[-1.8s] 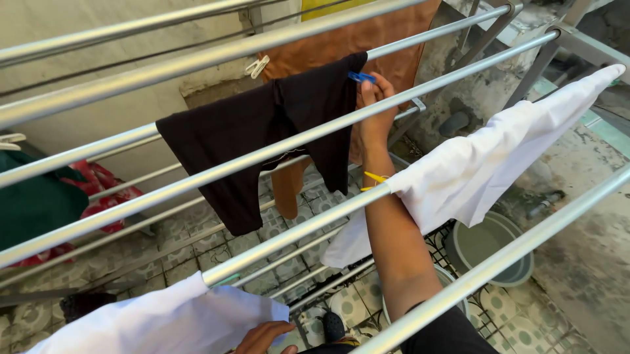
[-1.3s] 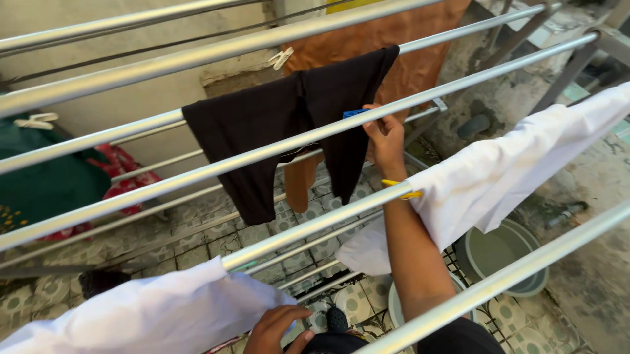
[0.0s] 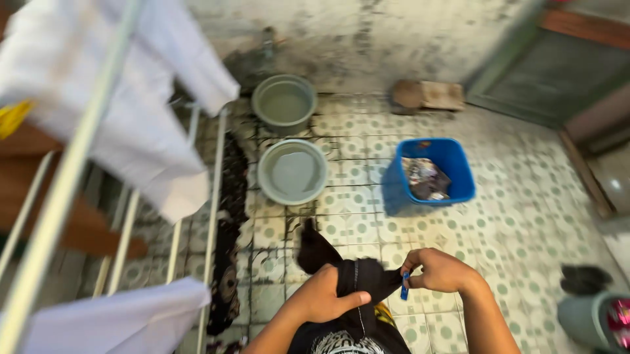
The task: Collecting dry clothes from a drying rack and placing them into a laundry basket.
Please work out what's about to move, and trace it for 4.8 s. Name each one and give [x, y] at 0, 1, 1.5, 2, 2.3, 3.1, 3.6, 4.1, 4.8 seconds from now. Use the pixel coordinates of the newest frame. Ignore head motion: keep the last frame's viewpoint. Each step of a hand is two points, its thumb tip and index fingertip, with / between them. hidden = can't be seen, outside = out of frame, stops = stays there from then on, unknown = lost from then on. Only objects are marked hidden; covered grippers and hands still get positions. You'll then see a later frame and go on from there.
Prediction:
black leggings: [352, 275] outside outside outside outside [545, 11] [473, 29] [461, 55] [493, 40]
blue clothespin: [405, 286] outside outside outside outside [484, 20] [379, 2] outside hidden
left hand: [366, 302]/[361, 290] [623, 313]/[617, 324] outside outside [601, 112]/[593, 111] [519, 50]/[505, 52] [460, 61]/[448, 64] [447, 88]/[439, 95] [472, 73]/[463, 78]
right hand: [407, 284]/[405, 273] outside outside outside outside [481, 29]/[470, 25] [381, 7]/[380, 9] [371, 38]/[370, 36] [457, 51]/[462, 59]

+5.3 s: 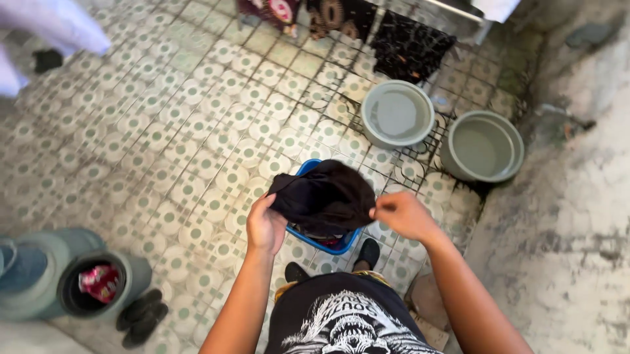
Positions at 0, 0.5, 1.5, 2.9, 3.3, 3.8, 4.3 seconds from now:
black leggings: [325, 199] [320, 220] [347, 207] [352, 210] [354, 197] [353, 211] [355, 210]
left hand: [271, 195]/[284, 183] [296, 202]/[302, 194] [345, 218]/[328, 174] [322, 197]/[323, 179] [340, 207]/[337, 196] [321, 203]/[331, 190] [325, 200]/[330, 185]
right hand: [371, 208]/[374, 210] [353, 185]/[347, 183] [364, 181]/[354, 169] [366, 196]/[352, 184] [379, 180]/[365, 170] [366, 203]/[362, 191] [379, 214]/[352, 189]

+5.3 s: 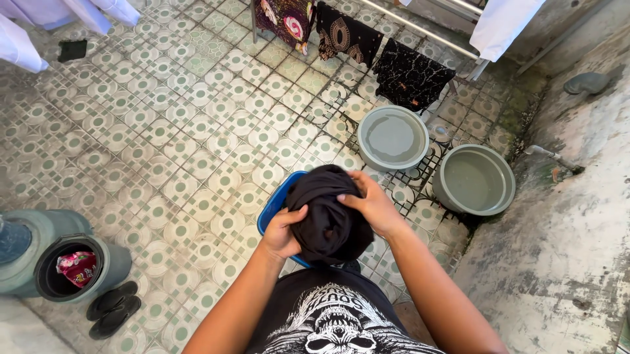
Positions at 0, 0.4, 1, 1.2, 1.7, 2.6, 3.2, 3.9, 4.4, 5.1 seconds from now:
black leggings: [327, 214] [313, 219] [316, 196] [314, 196] [318, 221] [318, 211] [310, 203] [315, 201] [317, 201] [311, 213]
left hand: [303, 208]/[321, 198] [308, 214]/[322, 199] [229, 195]/[234, 194] [272, 204]/[278, 194] [276, 221]/[281, 207] [285, 218]/[290, 204] [289, 234]/[281, 191] [308, 210]/[290, 188] [299, 207]/[303, 200] [276, 209]/[293, 191]
right hand: [340, 198]/[341, 180] [345, 203]/[340, 205] [468, 147]/[468, 147] [391, 166]/[410, 147] [351, 187]/[342, 192] [347, 181]/[342, 179] [330, 191]/[322, 188] [328, 194]/[318, 191] [338, 192]/[333, 185] [332, 221]/[316, 199]

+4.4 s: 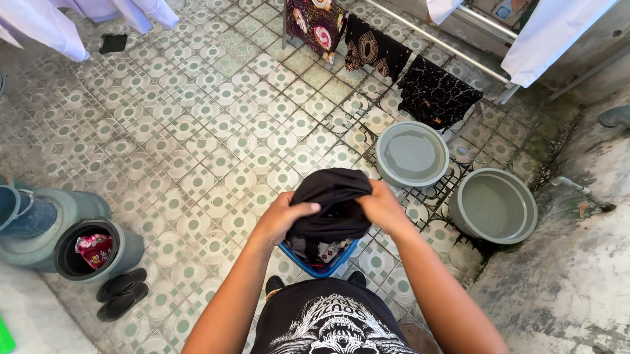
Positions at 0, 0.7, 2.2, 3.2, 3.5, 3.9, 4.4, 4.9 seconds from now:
black leggings: [332, 205] [327, 216] [325, 210] [334, 222] [320, 223] [325, 191] [294, 214] [326, 249]
left hand: [314, 209]/[318, 202] [292, 209]/[310, 192] [301, 206]/[312, 193] [319, 218]/[338, 208] [308, 224]/[327, 213] [266, 193]/[270, 190] [281, 200]/[274, 214] [325, 244]/[318, 236]
right hand: [354, 198]/[349, 190] [347, 226]/[332, 203] [345, 229]/[336, 204] [346, 207]/[346, 181] [356, 205]/[349, 212] [453, 166]/[450, 164] [407, 188]/[413, 169] [336, 246]/[327, 232]

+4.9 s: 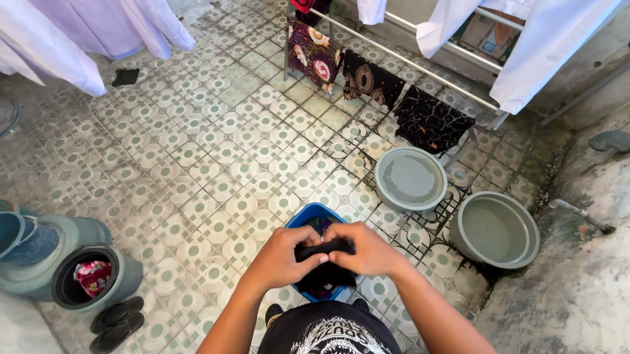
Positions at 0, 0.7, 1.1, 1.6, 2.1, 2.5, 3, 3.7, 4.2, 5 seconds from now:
black leggings: [325, 264] [332, 226] [328, 214] [329, 221] [335, 204] [334, 215] [331, 234] [334, 207] [293, 209] [362, 213]
left hand: [324, 258]/[317, 250] [290, 232]/[267, 192] [243, 201]/[241, 199] [245, 211]/[235, 204] [289, 195]/[291, 199] [327, 223]/[328, 197] [291, 221]/[298, 206] [327, 214]/[315, 188] [228, 152]/[208, 136] [335, 257]/[344, 240]
right hand: [335, 260]/[327, 246] [424, 221]/[414, 211] [397, 216]/[396, 204] [418, 206]/[434, 198] [373, 204]/[373, 195] [346, 247]/[325, 222] [362, 238]/[361, 219] [366, 215]/[354, 194] [335, 260]/[320, 246] [378, 173]/[371, 165]

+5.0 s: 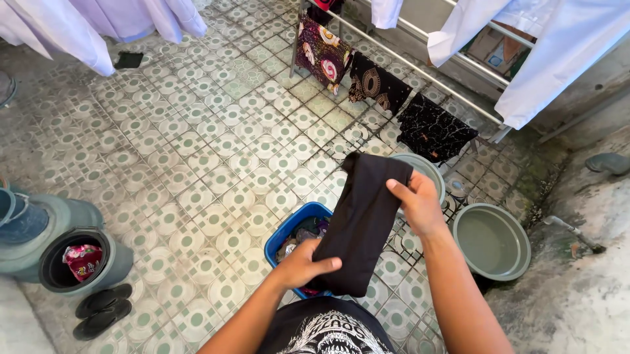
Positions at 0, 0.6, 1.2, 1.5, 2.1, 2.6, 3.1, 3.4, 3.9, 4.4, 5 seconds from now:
black leggings: [360, 224] [325, 254] [335, 261] [328, 260] [321, 246] [313, 253] [313, 253] [313, 253] [313, 253] hidden hidden
left hand: [338, 265]/[347, 249] [328, 237]/[334, 227] [340, 296]/[343, 226] [331, 266]/[325, 226] [320, 238]/[320, 232] [300, 257]/[289, 239] [265, 295]/[261, 289] [176, 305]/[171, 303] [84, 253]/[75, 252] [143, 142]/[138, 140] [232, 67]/[236, 39]
right hand: [388, 185]/[381, 177] [357, 257]/[332, 232] [336, 253]/[329, 245] [330, 251]/[332, 249] [332, 248]/[334, 228] [362, 253]/[363, 233] [317, 276]/[312, 268] [204, 291]/[201, 276] [128, 227]/[126, 216] [170, 128]/[172, 128] [259, 62]/[261, 63]

